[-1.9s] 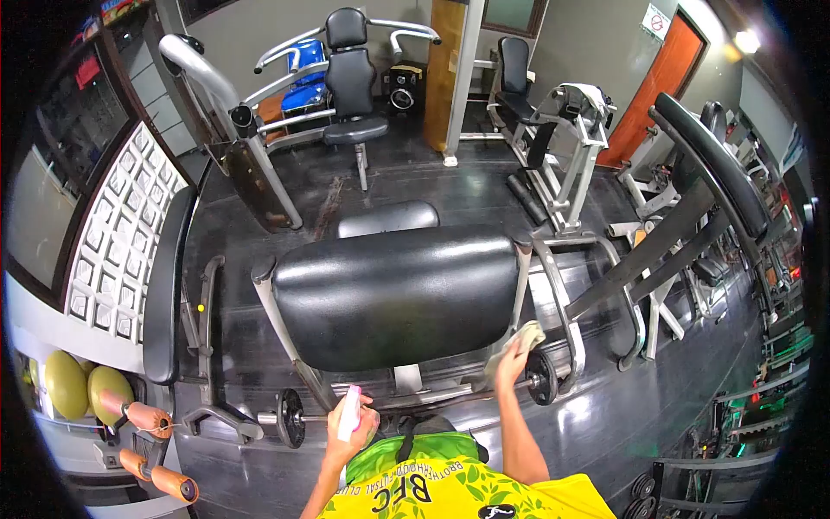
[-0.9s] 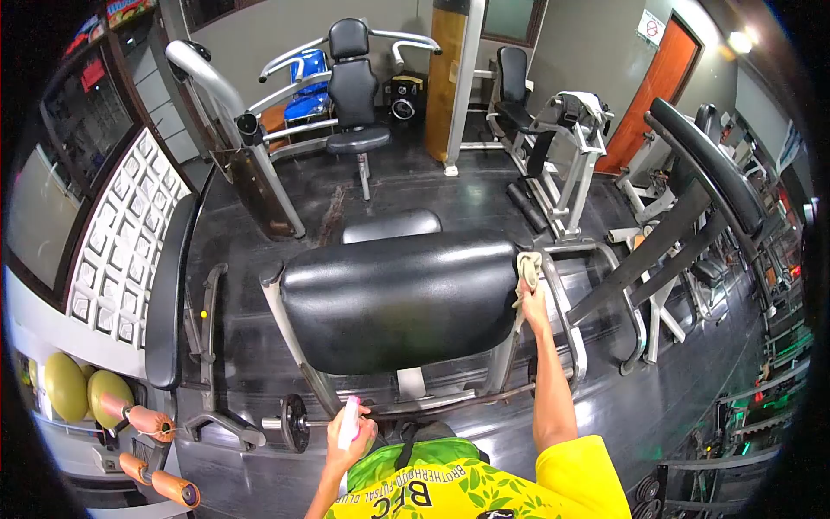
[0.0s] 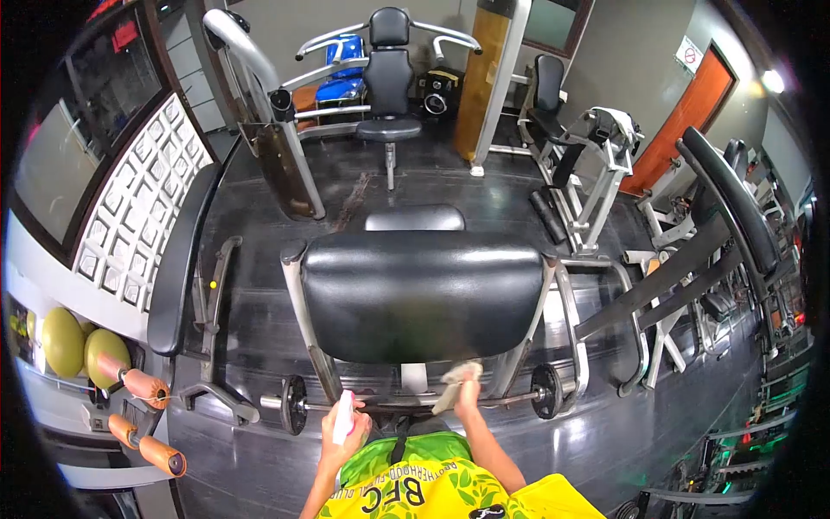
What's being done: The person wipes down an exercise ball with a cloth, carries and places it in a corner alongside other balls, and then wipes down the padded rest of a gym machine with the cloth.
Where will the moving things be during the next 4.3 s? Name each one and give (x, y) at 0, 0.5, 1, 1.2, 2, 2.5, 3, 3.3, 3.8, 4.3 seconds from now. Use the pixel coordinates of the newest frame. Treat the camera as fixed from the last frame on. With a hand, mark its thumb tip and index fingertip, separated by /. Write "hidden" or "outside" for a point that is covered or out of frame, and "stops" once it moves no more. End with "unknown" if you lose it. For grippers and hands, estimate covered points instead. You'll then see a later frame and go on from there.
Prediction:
beige cleaning cloth: (456, 381) (450, 370) (505, 298) (424, 285) (321, 273) (326, 269) (325, 350) (301, 323) (319, 331) (343, 362)
spray bottle with white and pink nozzle: (345, 418) (331, 421) (299, 414) (288, 414) (276, 416) (267, 414) (262, 420) (261, 424) (267, 424) (271, 422)
left hand: (366, 416)/(362, 406) (349, 419)/(345, 409) (317, 413)/(314, 403) (306, 413)/(301, 401) (294, 416)/(289, 406) (284, 412)/(278, 402) (276, 417)/(272, 408) (276, 419)/(270, 411) (282, 421)/(276, 412) (287, 420)/(282, 411)
right hand: (468, 369)/(459, 368) (465, 361)/(451, 362) (488, 303)/(499, 302) (407, 304)/(423, 297) (319, 301)/(320, 275) (332, 297)/(329, 271) (337, 367)/(341, 364) (321, 342)/(312, 330) (317, 340)/(321, 333) (344, 373)/(349, 366)

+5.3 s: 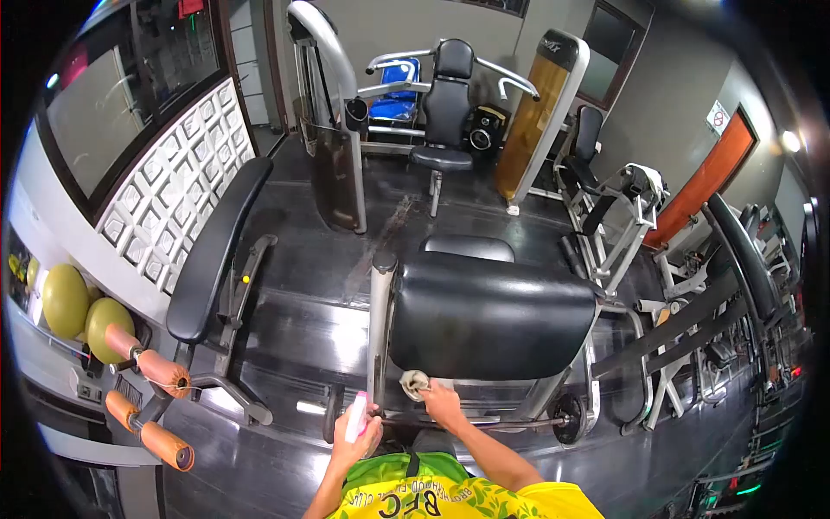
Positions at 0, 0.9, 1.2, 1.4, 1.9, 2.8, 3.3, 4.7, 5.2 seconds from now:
beige cleaning cloth: (414, 383) (426, 368) (423, 383) (423, 376) (447, 338) (483, 290) (439, 419) (499, 288) (471, 410)
spray bottle with white and pink nozzle: (358, 419) (366, 417) (370, 417) (368, 419) (373, 423) (382, 424) (378, 422) (417, 415) (436, 418)
left hand: (380, 421)/(375, 409) (387, 419)/(383, 406) (391, 419)/(388, 405) (388, 421)/(385, 409) (394, 423)/(391, 410) (403, 425)/(401, 413) (397, 423)/(395, 411) (444, 427)/(433, 404) (456, 423)/(451, 408)
right hand: (426, 398)/(418, 388) (436, 386)/(430, 377) (437, 401)/(429, 390) (438, 395)/(427, 382) (447, 362)/(449, 339) (477, 316)/(486, 288) (440, 427)/(441, 409) (495, 314)/(498, 292) (470, 414)/(469, 408)

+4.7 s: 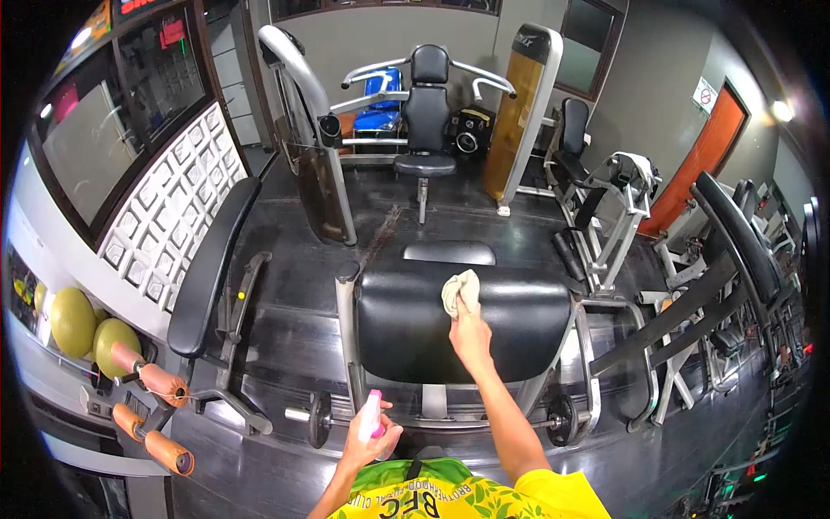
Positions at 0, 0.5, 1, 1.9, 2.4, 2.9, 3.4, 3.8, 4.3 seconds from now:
beige cleaning cloth: (460, 291) (451, 415) (467, 292) (490, 299) (467, 393) (436, 380) (554, 375) (484, 373) (541, 359)
spray bottle with white and pink nozzle: (372, 418) (396, 421) (397, 424) (402, 420) (404, 420) (409, 426) (381, 433) (394, 429) (390, 430)
left hand: (399, 429)/(389, 407) (416, 426)/(411, 411) (418, 429)/(413, 416) (420, 424)/(416, 412) (424, 427)/(420, 414) (427, 430)/(424, 419) (402, 436)/(398, 426) (411, 431)/(409, 420) (410, 433)/(408, 422)
right hand: (457, 317)/(460, 295) (450, 418)/(449, 413) (461, 322)/(466, 301) (477, 325)/(484, 308) (472, 413)/(468, 399) (441, 397)/(441, 394) (538, 382)/(545, 379) (466, 389)/(473, 377) (530, 374)/(534, 362)

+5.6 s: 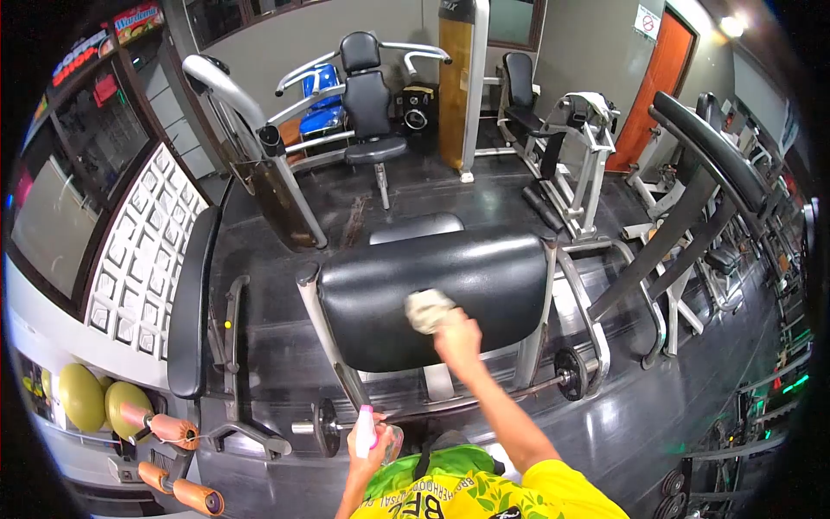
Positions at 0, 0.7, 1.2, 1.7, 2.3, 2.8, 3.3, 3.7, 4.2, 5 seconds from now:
beige cleaning cloth: (428, 310) (432, 295) (377, 269) (330, 255) (510, 225) (409, 237) (334, 267) (532, 226) (496, 254) (339, 322)
spray bottle with white and pink nozzle: (368, 435) (354, 437) (350, 448) (355, 445) (366, 425) (358, 421) (358, 420) (360, 416) (354, 424) (353, 425)
left hand: (389, 429)/(383, 418) (377, 433)/(368, 422) (369, 444)/(360, 433) (373, 438)/(363, 428) (383, 421)/(376, 409) (376, 416)/(368, 404) (379, 414)/(369, 403) (381, 413)/(373, 400) (374, 419)/(366, 408) (371, 418)/(363, 409)
right hand: (443, 328)/(448, 324) (448, 314)/(446, 304) (382, 295)/(377, 276) (321, 268)/(324, 263) (517, 235)/(519, 236) (397, 248)/(408, 253) (344, 283)/(349, 282) (532, 237)/(538, 237) (483, 275)/(493, 259) (348, 336)/(346, 330)

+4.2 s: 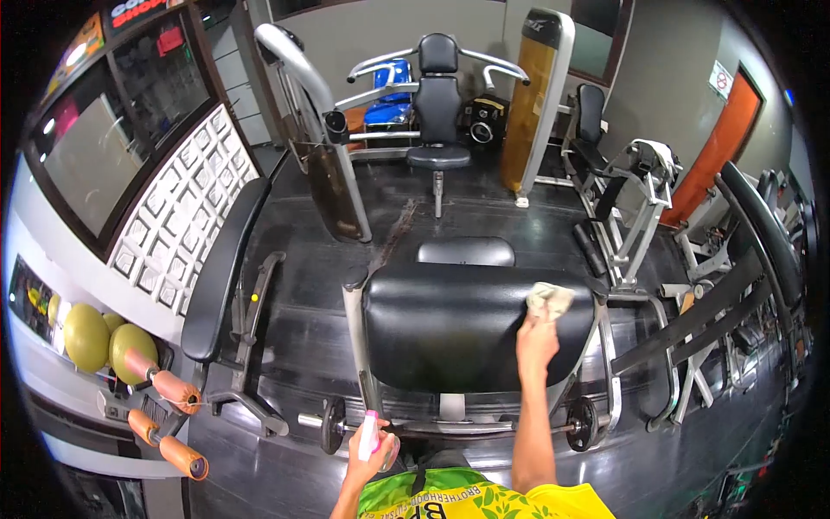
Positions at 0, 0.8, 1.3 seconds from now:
beige cleaning cloth: (549, 300) (377, 333) (402, 396)
right hand: (531, 318)/(544, 303) (384, 349)/(382, 342) (407, 405)/(404, 401)

